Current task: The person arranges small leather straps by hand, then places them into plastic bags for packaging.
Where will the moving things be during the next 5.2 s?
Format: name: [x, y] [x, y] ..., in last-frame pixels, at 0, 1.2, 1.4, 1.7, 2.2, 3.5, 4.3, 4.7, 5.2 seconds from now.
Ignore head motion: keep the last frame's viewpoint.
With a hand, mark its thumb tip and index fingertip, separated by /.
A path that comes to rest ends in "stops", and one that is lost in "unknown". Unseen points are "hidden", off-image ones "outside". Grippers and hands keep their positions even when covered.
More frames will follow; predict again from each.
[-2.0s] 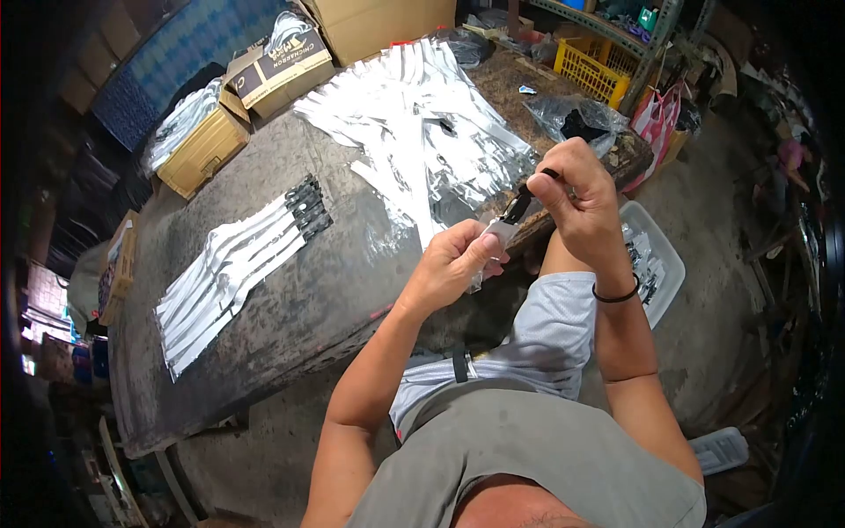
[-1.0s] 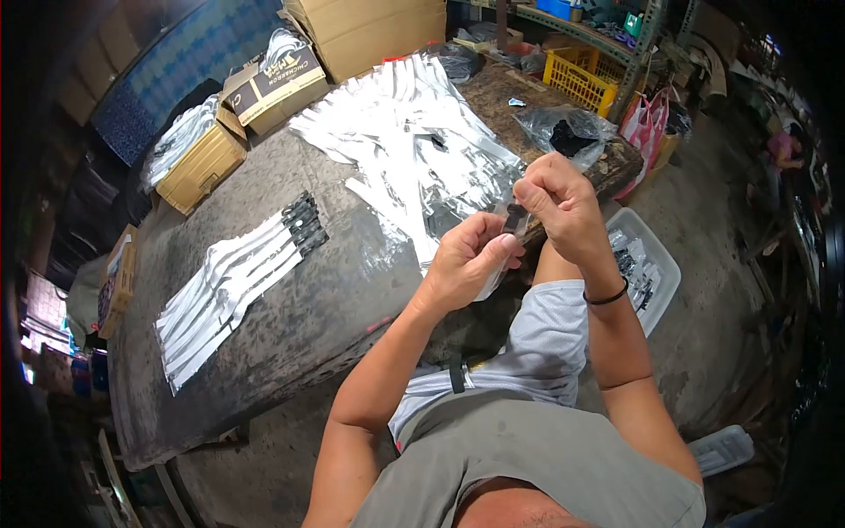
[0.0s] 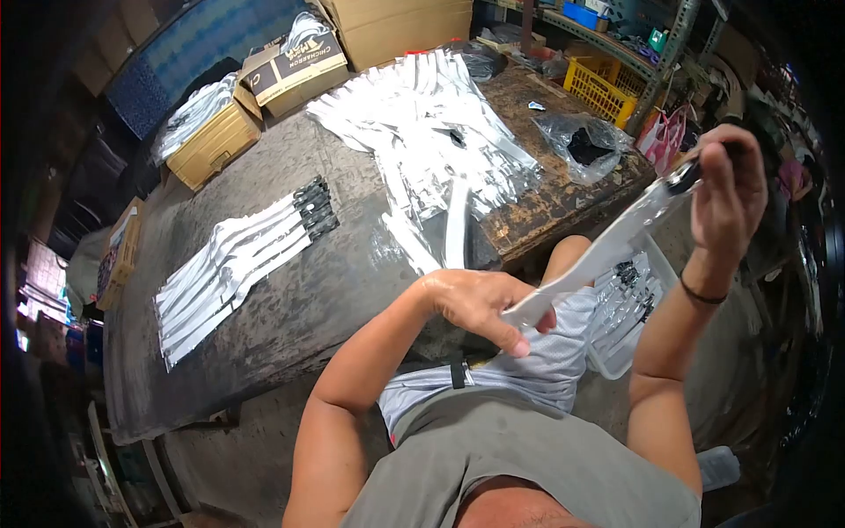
white suspender strap in clear sleeve: [581, 271] [568, 217] [527, 246] [373, 272] [234, 274] [239, 266] stops
black plastic hang tab: [687, 177] [670, 6] [655, 63] [522, 139] [312, 215] hidden hidden hidden hidden
left hand: [524, 355]/[549, 326] [470, 385]/[478, 379] [424, 386]/[431, 377] [281, 369]/[283, 356] [209, 297]/[200, 279] [311, 232]/[290, 218] stops
right hand: [710, 148]/[708, 132] outside [658, 43]/[656, 40] [527, 116]/[533, 122] [348, 184]/[356, 180] [608, 157]/[605, 152] [595, 145]/[597, 148] [604, 139]/[607, 141] [600, 132]/[604, 137]

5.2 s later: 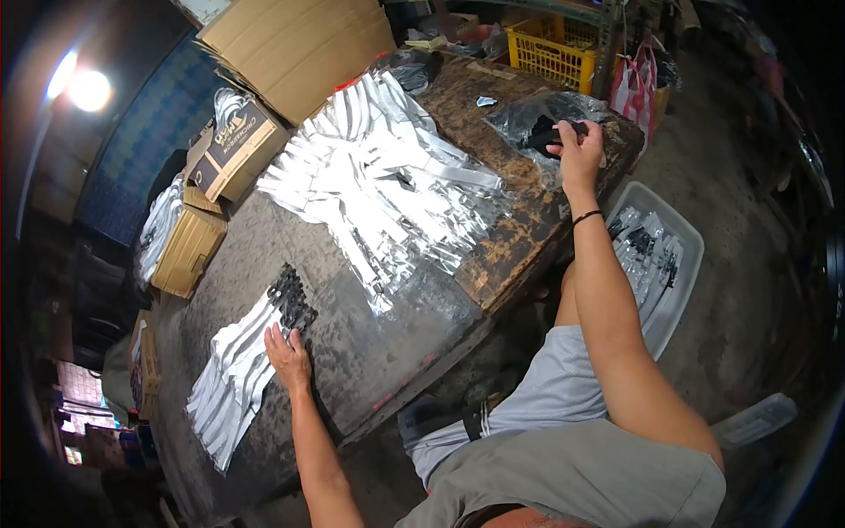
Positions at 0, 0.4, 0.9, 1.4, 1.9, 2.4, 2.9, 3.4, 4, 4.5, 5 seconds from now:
white suspender strap in clear sleeve: hidden hidden hidden hidden hidden [437, 153] [280, 217] [359, 328] [371, 339] [380, 331] [404, 336]
black plastic hang tab: [568, 131] [537, 141] [522, 137] [531, 134] [543, 134] [548, 132] [532, 142] [393, 322] [410, 335] [427, 329] [419, 274]
left hand: [293, 332]/[274, 325] [292, 331]/[274, 324] [293, 331]/[274, 324] [321, 311]/[301, 295] [458, 198]/[462, 173] [455, 175]/[461, 170] [259, 211]/[252, 205] [338, 320]/[328, 314] [322, 314]/[333, 298] [374, 328]/[390, 321] [423, 345]/[425, 336]
right hand: [561, 121]/[569, 123] [520, 149]/[533, 137] [514, 138]/[516, 132] [523, 135]/[516, 132] [533, 131]/[527, 138] [540, 128]/[531, 136] [516, 138]/[523, 152] [375, 338]/[371, 317] [386, 346]/[395, 344] [399, 338]/[405, 331] [383, 308]/[393, 298]

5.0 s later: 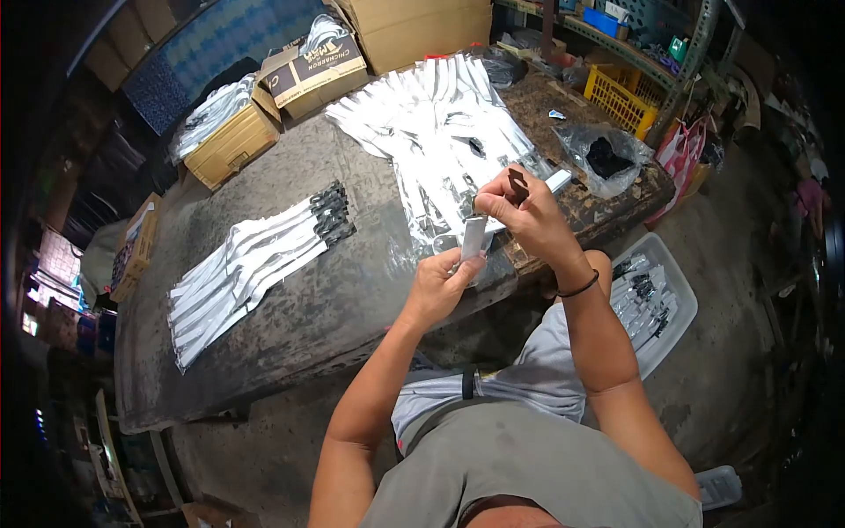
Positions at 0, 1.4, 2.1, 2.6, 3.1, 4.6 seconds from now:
white suspender strap in clear sleeve: [473, 243] [468, 226] [483, 236] [482, 249] [485, 236] [490, 238]
black plastic hang tab: [518, 186] [505, 202] [493, 222] [500, 244] hidden [501, 250]
left hand: [479, 261]/[478, 259] [475, 217]/[474, 207] [477, 236]/[476, 217] [489, 270]/[477, 265] [488, 277]/[493, 251] [498, 263]/[494, 268]
right hand: [480, 201]/[486, 200] [513, 220]/[514, 219] [508, 232]/[503, 219] [522, 220]/[514, 222] [496, 216]/[495, 222] [503, 237]/[516, 240]

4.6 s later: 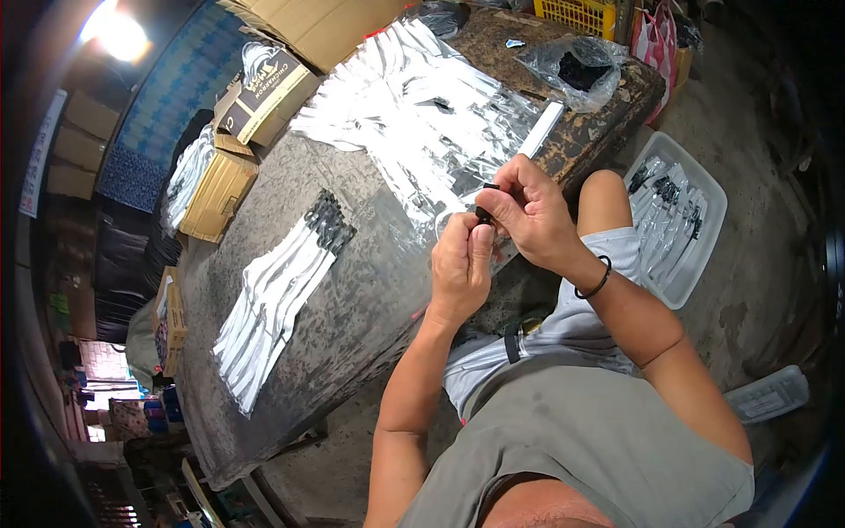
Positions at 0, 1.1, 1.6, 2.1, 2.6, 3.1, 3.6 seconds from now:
white suspender strap in clear sleeve: [469, 202] [465, 197] [467, 195] [459, 204] [455, 200] [454, 207] [458, 217]
black plastic hang tab: [485, 211] [490, 205] [491, 202] [479, 202] [480, 203] [476, 197] [478, 176]
left hand: [487, 225]/[487, 231] [488, 222]/[473, 210] [488, 216]/[475, 202] [477, 219]/[463, 207] [470, 218]/[460, 205] [471, 219]/[451, 197] [459, 224]/[458, 222]
right hand: [480, 198]/[497, 195] [497, 183]/[506, 207] [502, 185]/[506, 198] [491, 185]/[504, 197] [490, 189]/[498, 198] [486, 173]/[494, 184] [482, 140]/[490, 159]

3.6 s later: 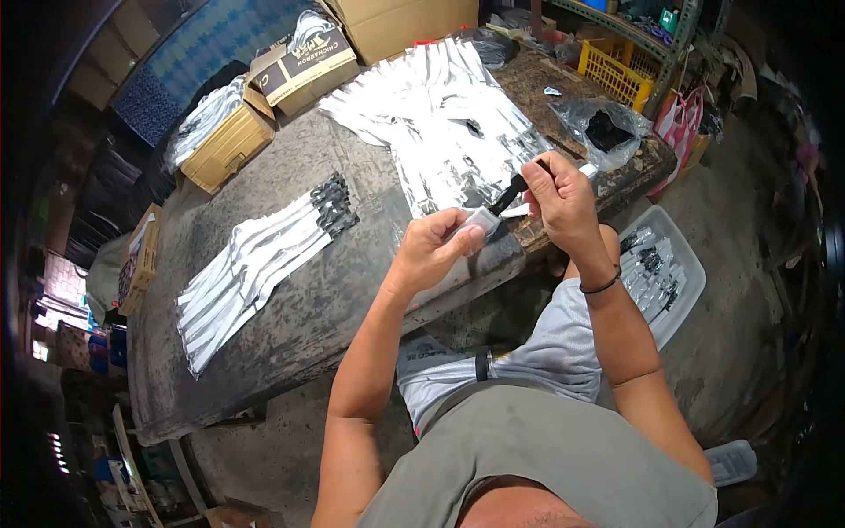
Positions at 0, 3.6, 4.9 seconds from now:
white suspender strap in clear sleeve: [478, 227] [312, 236] [259, 270]
black plastic hang tab: [511, 194] [402, 48] [325, 226]
left hand: [478, 233]/[475, 233] [256, 342]/[262, 329] [229, 302]/[208, 305]
right hand: [525, 165]/[524, 184] [425, 23]/[419, 19] [466, 119]/[467, 114]

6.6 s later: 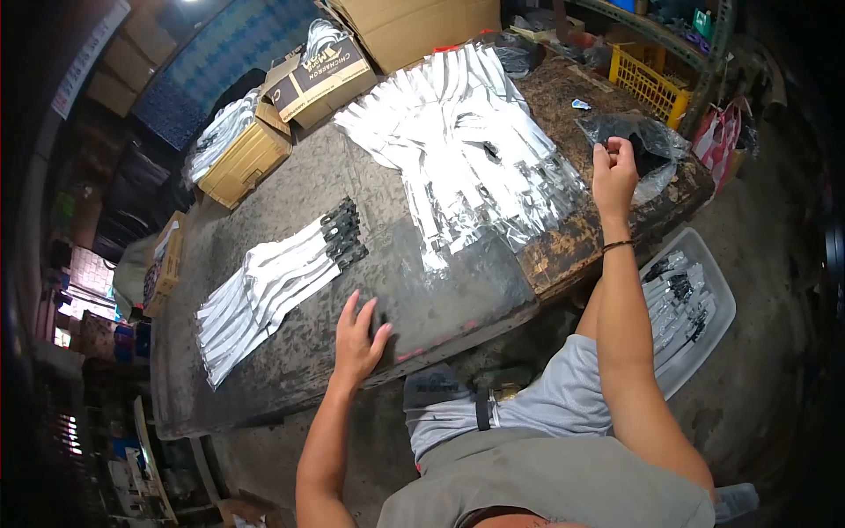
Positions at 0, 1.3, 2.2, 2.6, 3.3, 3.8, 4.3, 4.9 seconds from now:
white suspender strap in clear sleeve: hidden [424, 127] [442, 163] [441, 173] [453, 179] [497, 210] [500, 202] [459, 209]
black plastic hang tab: [613, 153] [561, 139] [485, 186] [475, 204] [513, 172] [530, 167] [524, 166] [485, 189]
left hand: [387, 326]/[373, 301] [414, 151]/[403, 145] [456, 172]/[449, 166] [441, 158]/[439, 147] [476, 198]/[481, 195] [494, 224]/[486, 200] [506, 198]/[508, 205] [466, 197]/[472, 202]
right hand: [596, 150]/[602, 149] [554, 152]/[554, 159] [472, 206]/[471, 205] [463, 218]/[462, 219] [499, 187]/[498, 193] [510, 178]/[508, 187] [511, 176]/[509, 185] [509, 195]/[509, 187]

